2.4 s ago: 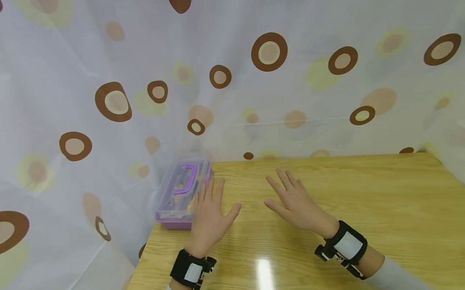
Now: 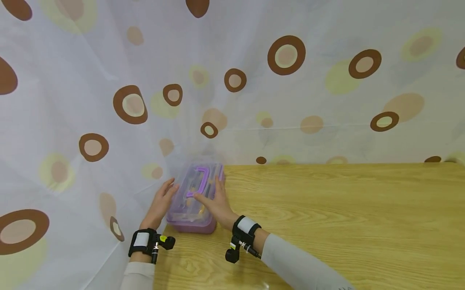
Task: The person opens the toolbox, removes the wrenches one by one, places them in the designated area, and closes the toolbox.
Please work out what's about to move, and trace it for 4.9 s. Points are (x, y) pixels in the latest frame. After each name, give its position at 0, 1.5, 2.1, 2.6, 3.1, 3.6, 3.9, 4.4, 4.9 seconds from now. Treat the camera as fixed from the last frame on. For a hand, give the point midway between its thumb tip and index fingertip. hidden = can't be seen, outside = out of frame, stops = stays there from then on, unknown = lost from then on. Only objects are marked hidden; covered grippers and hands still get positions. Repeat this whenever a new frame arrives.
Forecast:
purple toolbox with clear lid: (197, 197) (202, 197) (209, 196) (213, 197) (216, 197) (217, 198) (220, 198) (227, 199) (232, 200)
left hand: (184, 180) (193, 182) (199, 184) (204, 184) unknown
right hand: (213, 182) (219, 185) (226, 186) (231, 187) (233, 187) (236, 187) (238, 187) (245, 190) (250, 190)

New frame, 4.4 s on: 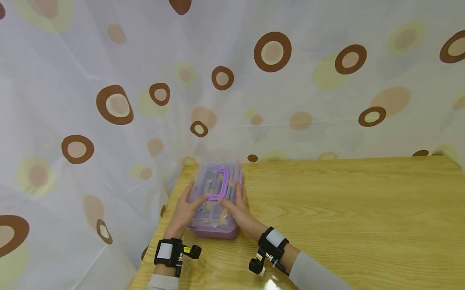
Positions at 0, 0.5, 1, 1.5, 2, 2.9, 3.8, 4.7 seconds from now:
purple toolbox with clear lid: (217, 198) (222, 199) (226, 200) (231, 199) (238, 200) (253, 201) (263, 200) (270, 200)
left hand: (207, 185) (212, 186) (216, 186) (221, 186) (227, 186) (242, 185) (252, 185) (261, 183)

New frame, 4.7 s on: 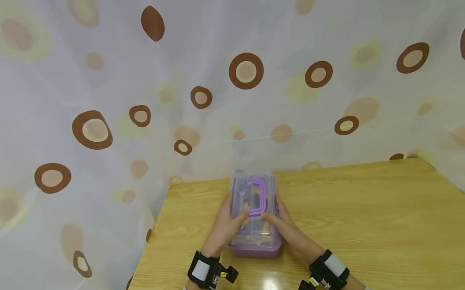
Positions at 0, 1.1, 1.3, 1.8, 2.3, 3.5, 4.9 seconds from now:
left hand: (245, 196) (269, 212) (272, 217) (271, 218) unknown
right hand: (274, 200) (279, 195) (280, 199) (280, 200) (281, 200) (283, 198) (287, 197)

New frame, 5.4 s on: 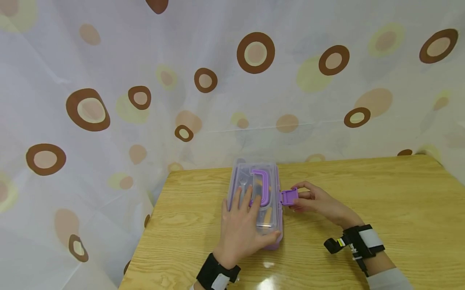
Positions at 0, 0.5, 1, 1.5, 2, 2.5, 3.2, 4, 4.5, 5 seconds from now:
right hand: (295, 193) (296, 197) (295, 201) (292, 202) (295, 191) (288, 183) (282, 187) stops

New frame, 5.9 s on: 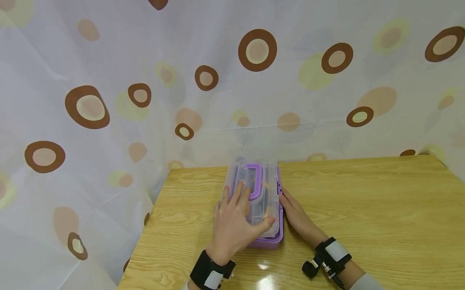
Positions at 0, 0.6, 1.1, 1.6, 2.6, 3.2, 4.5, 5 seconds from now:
left hand: (266, 199) (264, 198) (263, 197) (260, 196) (257, 194) unknown

